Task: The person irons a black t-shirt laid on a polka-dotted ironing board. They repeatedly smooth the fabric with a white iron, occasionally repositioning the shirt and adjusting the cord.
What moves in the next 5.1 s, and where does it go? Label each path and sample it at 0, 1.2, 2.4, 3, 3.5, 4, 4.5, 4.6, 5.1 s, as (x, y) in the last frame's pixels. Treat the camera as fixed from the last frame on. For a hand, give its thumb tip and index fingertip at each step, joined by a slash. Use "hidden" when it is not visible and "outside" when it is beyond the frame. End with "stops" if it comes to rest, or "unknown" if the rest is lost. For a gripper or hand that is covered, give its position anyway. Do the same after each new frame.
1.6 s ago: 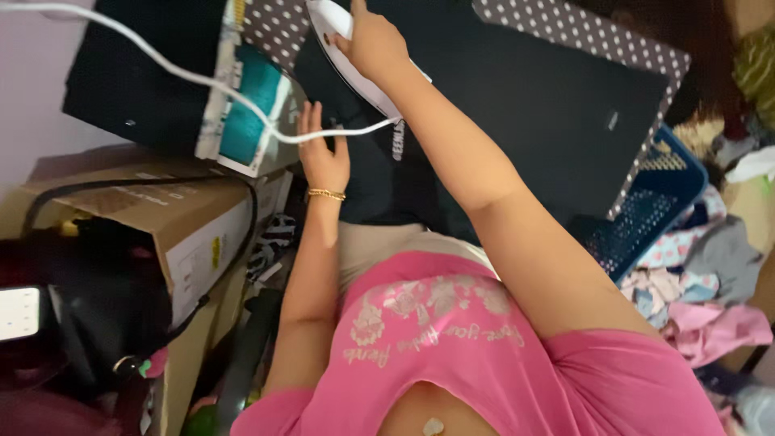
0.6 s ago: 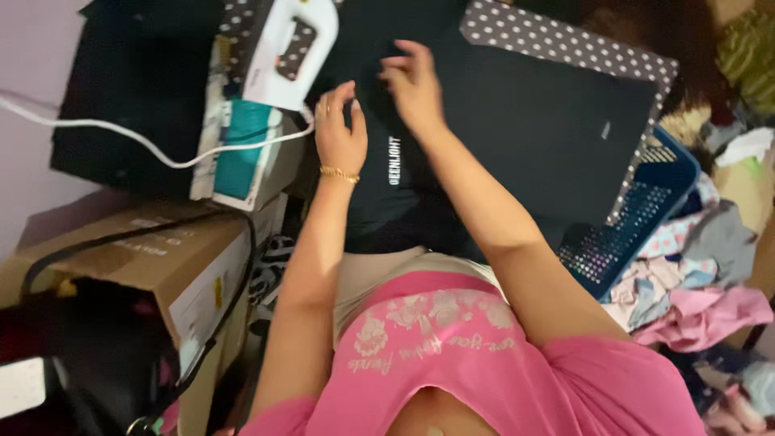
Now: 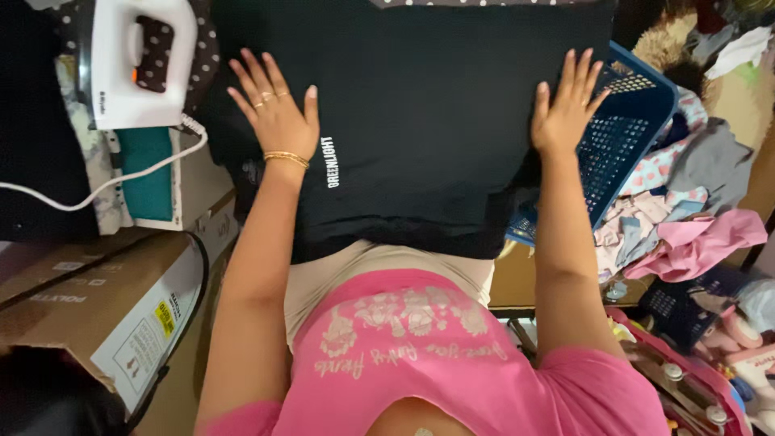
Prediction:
black t-shirt: (412, 121) (419, 73) (379, 111) (376, 123) (378, 128) (384, 134) (386, 140) (384, 141) (382, 148)
left hand: (314, 86)/(264, 51) outside (240, 160)/(243, 166) (240, 182)/(223, 175) (236, 190)/(240, 197) (213, 194)/(208, 197) (268, 215)/(250, 225) (277, 216)/(259, 224) (247, 241)/(240, 240)
right hand: (544, 84)/(574, 53) outside (555, 154)/(551, 145) (553, 157)/(555, 147) (540, 166)/(540, 165) (569, 172)/(570, 173) (541, 177)/(537, 179) (536, 176)/(531, 177) (543, 176)/(537, 180)

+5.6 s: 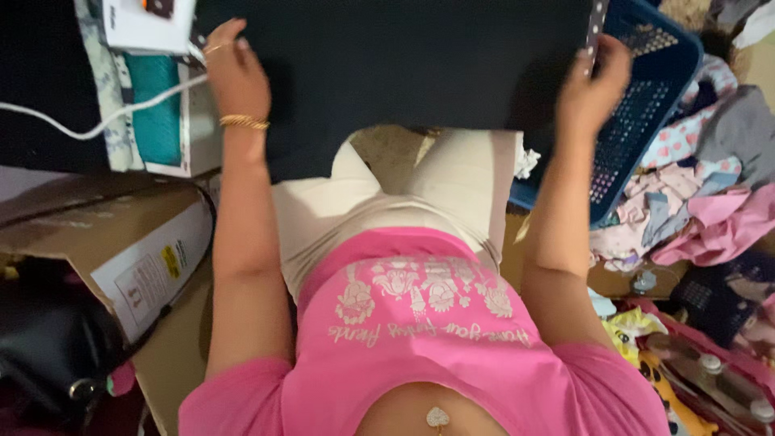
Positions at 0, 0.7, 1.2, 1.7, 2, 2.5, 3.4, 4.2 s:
white electric iron: (150, 18) (150, 18) (150, 18) (150, 18) (150, 18) outside outside outside
black t-shirt: (406, 55) outside stops
left hand: (241, 43)/(241, 25) outside outside outside (321, 5)/outside outside outside outside
right hand: (585, 57)/(598, 45) outside outside (534, 44)/(576, 8) outside outside outside outside

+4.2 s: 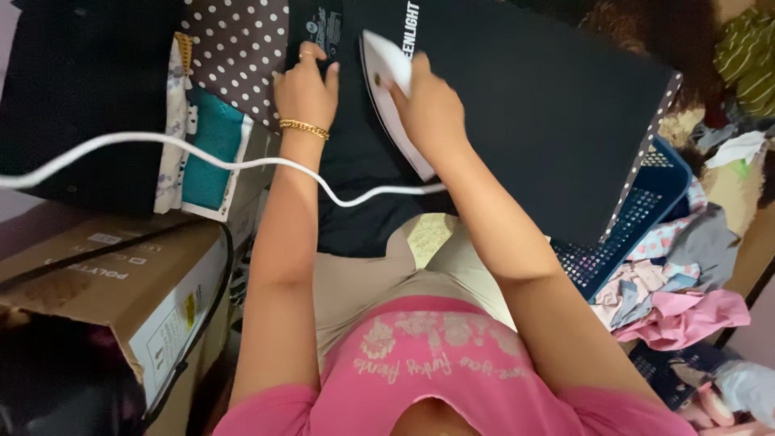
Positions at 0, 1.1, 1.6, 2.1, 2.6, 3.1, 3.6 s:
white electric iron: (407, 103) hidden (509, 131) (524, 147) (537, 160) (607, 192) (666, 130)
left hand: (334, 63)/(320, 58) (410, 75)/(401, 33) (445, 94)/(440, 51) (467, 106)/(460, 67) (457, 105)/(456, 77) (547, 141)/(543, 103) (559, 163)/(561, 123)

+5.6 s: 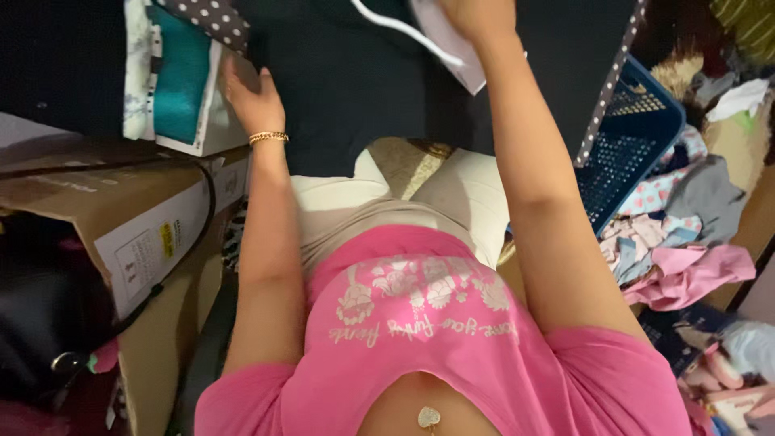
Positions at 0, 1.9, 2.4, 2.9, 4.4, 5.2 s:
white electric iron: hidden (333, 33) (294, 22) (291, 27) (352, 51) (432, 72)

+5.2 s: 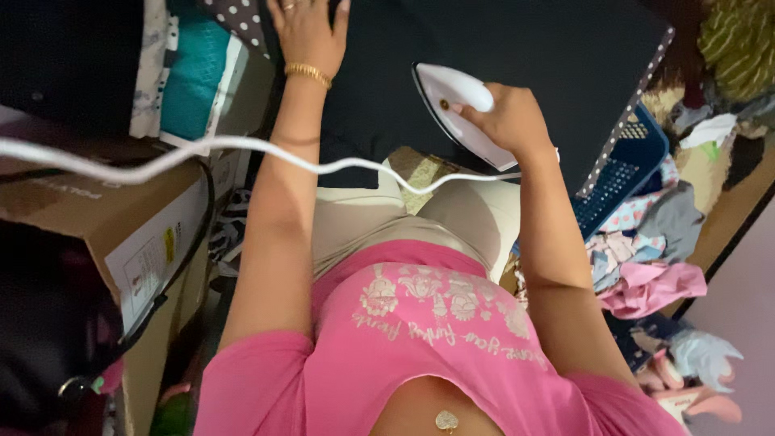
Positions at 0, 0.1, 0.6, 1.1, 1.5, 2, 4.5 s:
white electric iron: (472, 113) (447, 108) (353, 52) (336, 33) (364, 82) (414, 87) (528, 96)
right hand: (454, 110)/(473, 98) (429, 106)/(452, 89) (328, 59)/(345, 27) (291, 17)/(327, 6) (333, 91)/(356, 67) (392, 69)/(421, 65) (524, 57)/(542, 62)

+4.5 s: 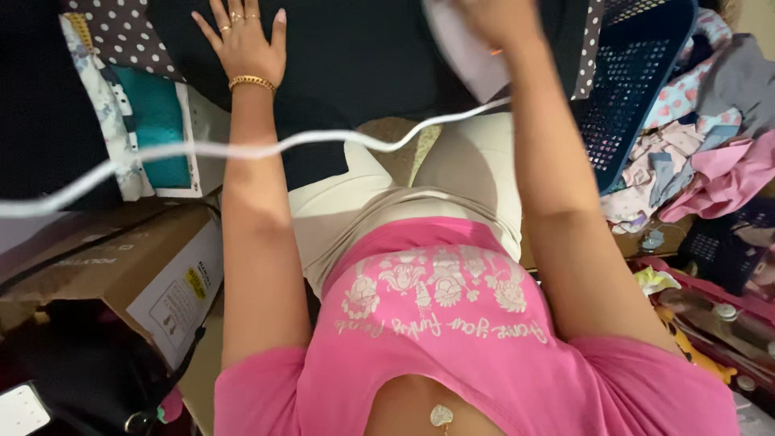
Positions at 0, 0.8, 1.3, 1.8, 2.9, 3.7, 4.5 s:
white electric iron: (475, 36) (264, 68) (354, 48) outside (527, 46) (493, 70) (529, 31)
black t-shirt: (369, 42) (393, 35) (385, 20) (386, 10) (349, 38) stops
left hand: (281, 13)/outside (229, 103)/(234, 106) (221, 99)/(233, 105) (215, 100)/(232, 117) outside (286, 79)/(247, 42) (343, 55)/(310, 23)
right hand: outside (233, 78)/(241, 49) (319, 59)/(344, 23) outside (521, 20)/(532, 24) (470, 46)/(488, 43) outside

